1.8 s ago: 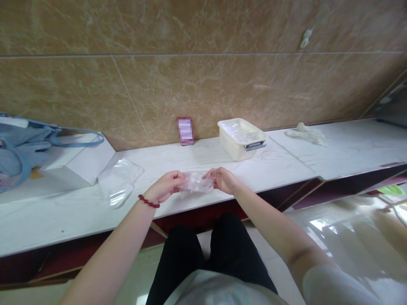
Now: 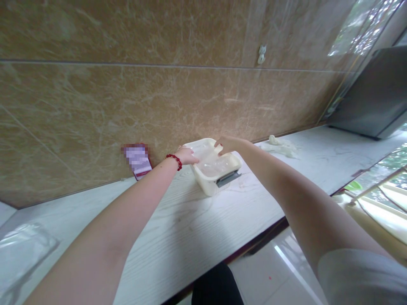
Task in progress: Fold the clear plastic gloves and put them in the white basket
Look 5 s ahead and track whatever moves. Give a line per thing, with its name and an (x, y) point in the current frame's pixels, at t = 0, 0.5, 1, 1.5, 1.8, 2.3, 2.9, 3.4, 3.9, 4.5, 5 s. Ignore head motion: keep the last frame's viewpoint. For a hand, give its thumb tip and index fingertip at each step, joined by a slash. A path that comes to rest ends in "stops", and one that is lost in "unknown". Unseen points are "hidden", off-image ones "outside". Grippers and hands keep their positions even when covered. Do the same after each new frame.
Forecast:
left hand: (199, 161)/(195, 157) (199, 162)/(196, 155) (194, 159)/(190, 152) (189, 158)/(187, 152) (177, 168)/(177, 164) (74, 245)/(79, 235) outside outside (6, 288)/(10, 277) (16, 275)/(15, 276) (4, 275)/(10, 276)
right hand: (220, 156)/(214, 148) (209, 139)/(208, 139) (214, 157)/(212, 154) (220, 147)/(217, 149) (231, 145)/(227, 148) (250, 171)/(245, 172) (178, 221)/(175, 223) stops

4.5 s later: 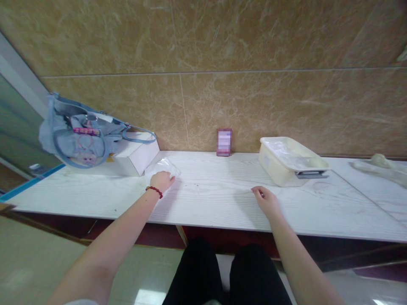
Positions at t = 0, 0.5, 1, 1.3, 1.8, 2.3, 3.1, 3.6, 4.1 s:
clear plastic glove: (164, 172) (164, 174) (162, 178) (160, 179) (159, 178) (158, 180) (131, 194) (132, 193) hidden
left hand: (173, 177)/(169, 178) (170, 174)/(168, 177) (164, 169)/(163, 173) (166, 170)/(164, 171) (167, 171)/(164, 173) (149, 168)/(146, 172) (112, 192)/(110, 195) (125, 188)/(121, 185) unknown
right hand: (255, 190)/(252, 191) (255, 190)/(252, 192) (242, 183)/(238, 184) (190, 176)/(188, 176) (165, 170)/(168, 166) (172, 171)/(172, 169) (175, 175)/(174, 173) (158, 172)/(155, 171) (151, 186)/(154, 178)

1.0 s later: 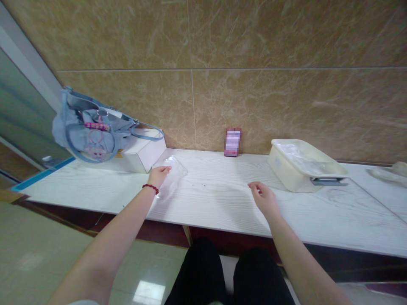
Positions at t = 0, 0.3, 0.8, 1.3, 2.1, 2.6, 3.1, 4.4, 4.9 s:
clear plastic glove: (169, 176) (168, 177) (167, 177) (165, 178) (139, 190) (140, 190) hidden (165, 159) (218, 150)
left hand: (172, 167)/(170, 171) (174, 169)/(172, 169) (175, 169)/(172, 172) (158, 166)/(154, 169) (121, 188)/(119, 191) (133, 185)/(129, 181) unknown
right hand: (253, 186)/(248, 187) (199, 176)/(196, 176) (173, 168)/(176, 164) (180, 170)/(179, 167) (182, 174)/(182, 171) (166, 170)/(163, 169) (158, 184)/(162, 176) (176, 147)/(178, 144) (231, 139)/(230, 138)

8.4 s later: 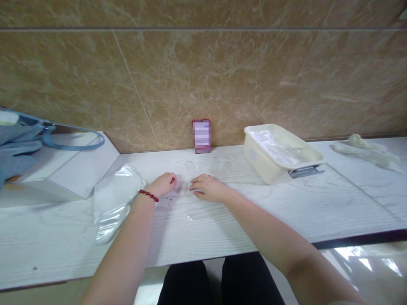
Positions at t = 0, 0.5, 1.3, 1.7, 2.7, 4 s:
left hand: (175, 182)/(175, 184) (172, 181)/(172, 184) (189, 176)/(182, 168) (186, 169)/(185, 167) (189, 194)/(191, 183) (189, 190)/(192, 182)
right hand: (195, 193)/(189, 190) (195, 194)/(189, 191) (195, 186)/(192, 170) (198, 184)/(190, 172) (204, 187)/(199, 188) (204, 189)/(202, 186)

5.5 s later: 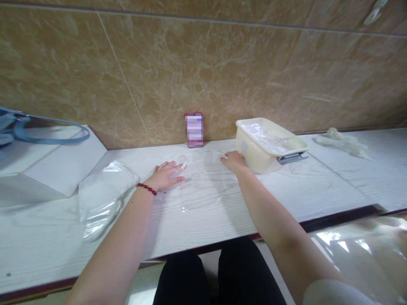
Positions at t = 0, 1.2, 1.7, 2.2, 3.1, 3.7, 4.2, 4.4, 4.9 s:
left hand: (184, 178)/(182, 165) (208, 148)/(209, 153) (210, 154)/(210, 155) (201, 164)/(200, 158) (200, 165)/(202, 164) (208, 174)/(210, 171) (183, 177)/(183, 176) (186, 205)/(188, 201) (188, 207)/(192, 206)
right hand: (221, 157)/(225, 156) (217, 163)/(212, 152) (215, 163)/(209, 153) (216, 160)/(213, 157) (218, 169)/(214, 164) (218, 170)/(214, 164) (222, 170)/(217, 162) (225, 173)/(220, 169) (227, 204)/(218, 195)

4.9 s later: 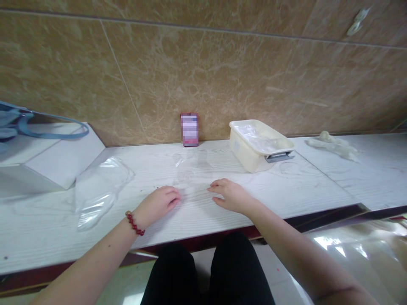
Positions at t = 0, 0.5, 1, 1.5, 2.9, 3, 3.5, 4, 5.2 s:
clear plastic glove: (196, 175) (194, 175) (197, 188) (195, 201) (192, 183) (193, 183) (193, 181) (194, 182) (192, 184)
left hand: (179, 201)/(183, 200) (175, 197)/(178, 194) (178, 212)/(181, 212) (172, 231)/(178, 230) (175, 182)/(171, 169) (175, 182)/(175, 173) (178, 182)/(178, 174) (178, 185)/(178, 181) (183, 186)/(180, 172)
right hand: (215, 199)/(207, 191) (213, 189)/(208, 189) (217, 205)/(211, 188) (217, 214)/(207, 203) (209, 179)/(211, 181) (210, 180)/(211, 181) (209, 180)/(209, 179) (212, 181)/(208, 178) (203, 181)/(205, 169)

